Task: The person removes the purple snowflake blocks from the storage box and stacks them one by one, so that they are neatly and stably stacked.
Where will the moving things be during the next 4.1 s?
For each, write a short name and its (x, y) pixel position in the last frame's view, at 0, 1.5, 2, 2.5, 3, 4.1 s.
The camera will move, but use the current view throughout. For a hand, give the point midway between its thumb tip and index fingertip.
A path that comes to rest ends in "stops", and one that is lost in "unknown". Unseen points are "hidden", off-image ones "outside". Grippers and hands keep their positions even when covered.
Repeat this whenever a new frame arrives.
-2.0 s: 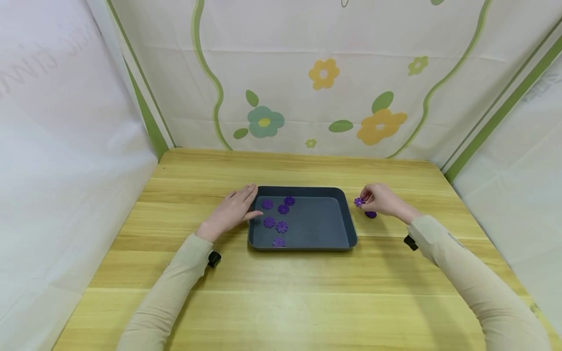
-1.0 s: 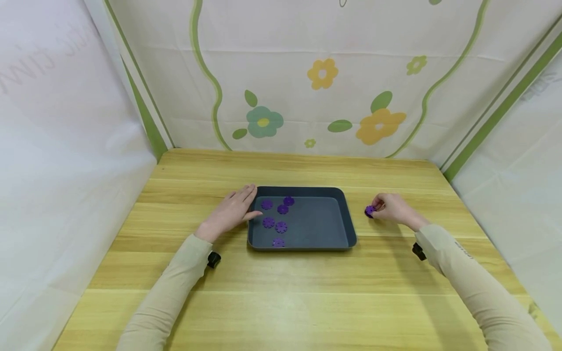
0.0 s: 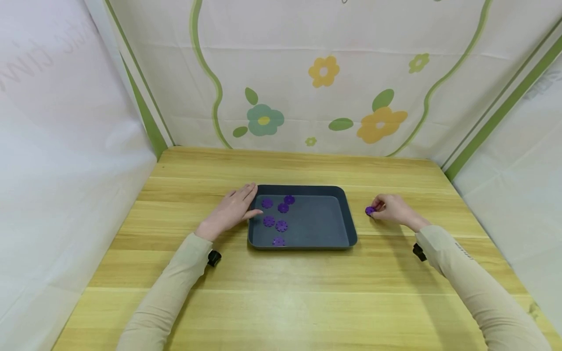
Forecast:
right hand: (374, 214) (352, 200) (328, 196) (312, 197) (302, 199) (291, 202)

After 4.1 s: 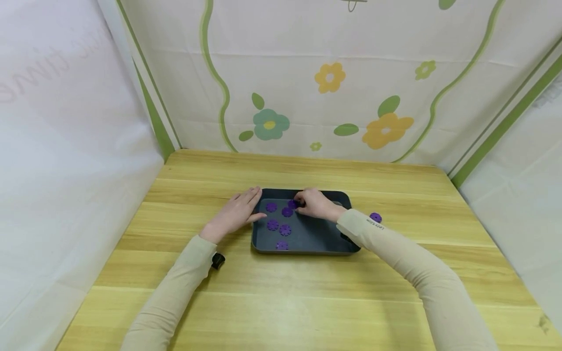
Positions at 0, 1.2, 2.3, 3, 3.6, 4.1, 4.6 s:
purple snowflake block: (293, 205) (295, 208) (296, 210) (302, 210) (311, 206) (323, 203) (338, 201)
right hand: (295, 206) (297, 209) (298, 211) (303, 213) (313, 207) (326, 204) (342, 203)

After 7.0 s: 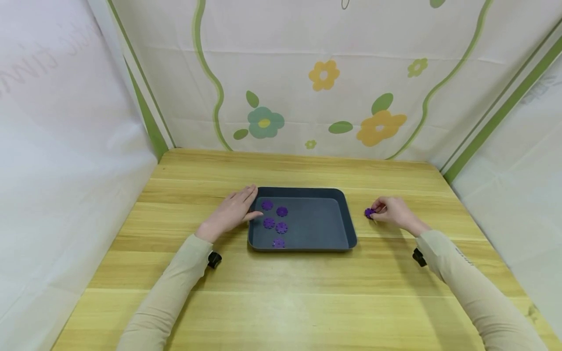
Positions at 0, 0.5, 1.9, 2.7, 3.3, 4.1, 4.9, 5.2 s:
right hand: (374, 215) (375, 215) (359, 204) (322, 199) (303, 203) (289, 210) (283, 210) (282, 211)

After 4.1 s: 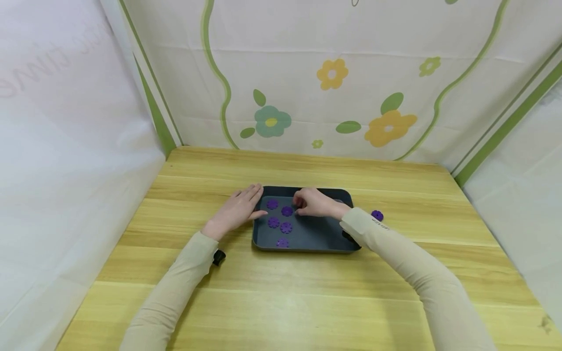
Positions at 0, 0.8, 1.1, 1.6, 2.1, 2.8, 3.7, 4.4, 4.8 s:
right hand: (294, 210) (288, 210) (287, 211) (288, 211) (288, 211) (289, 211) (283, 215) (287, 214) (298, 212)

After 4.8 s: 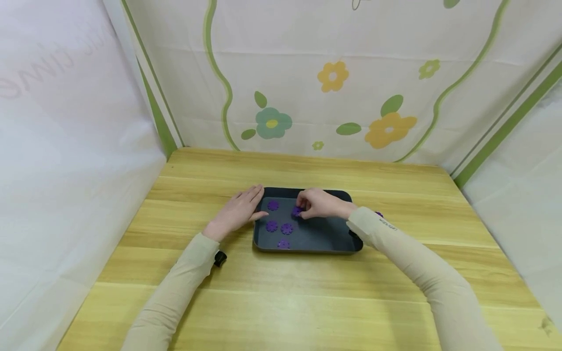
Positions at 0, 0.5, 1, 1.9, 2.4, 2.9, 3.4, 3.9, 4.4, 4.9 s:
purple snowflake block: (297, 212) (312, 208) (328, 204) (358, 205) (372, 209) (376, 213) stops
right hand: (298, 213) (314, 209) (330, 206) (362, 208) (376, 213) (381, 216) stops

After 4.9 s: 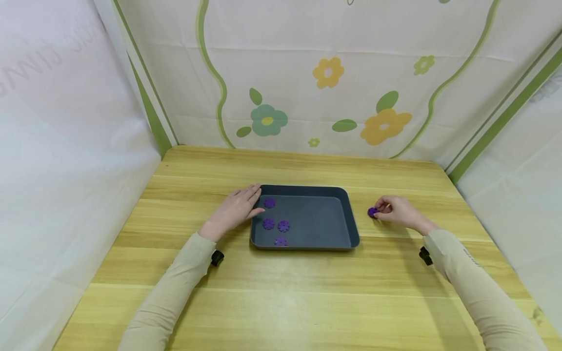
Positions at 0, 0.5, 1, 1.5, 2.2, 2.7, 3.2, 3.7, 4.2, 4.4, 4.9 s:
right hand: (378, 214) (375, 209) (356, 205) (329, 210) (304, 216) (292, 221) (284, 225) stops

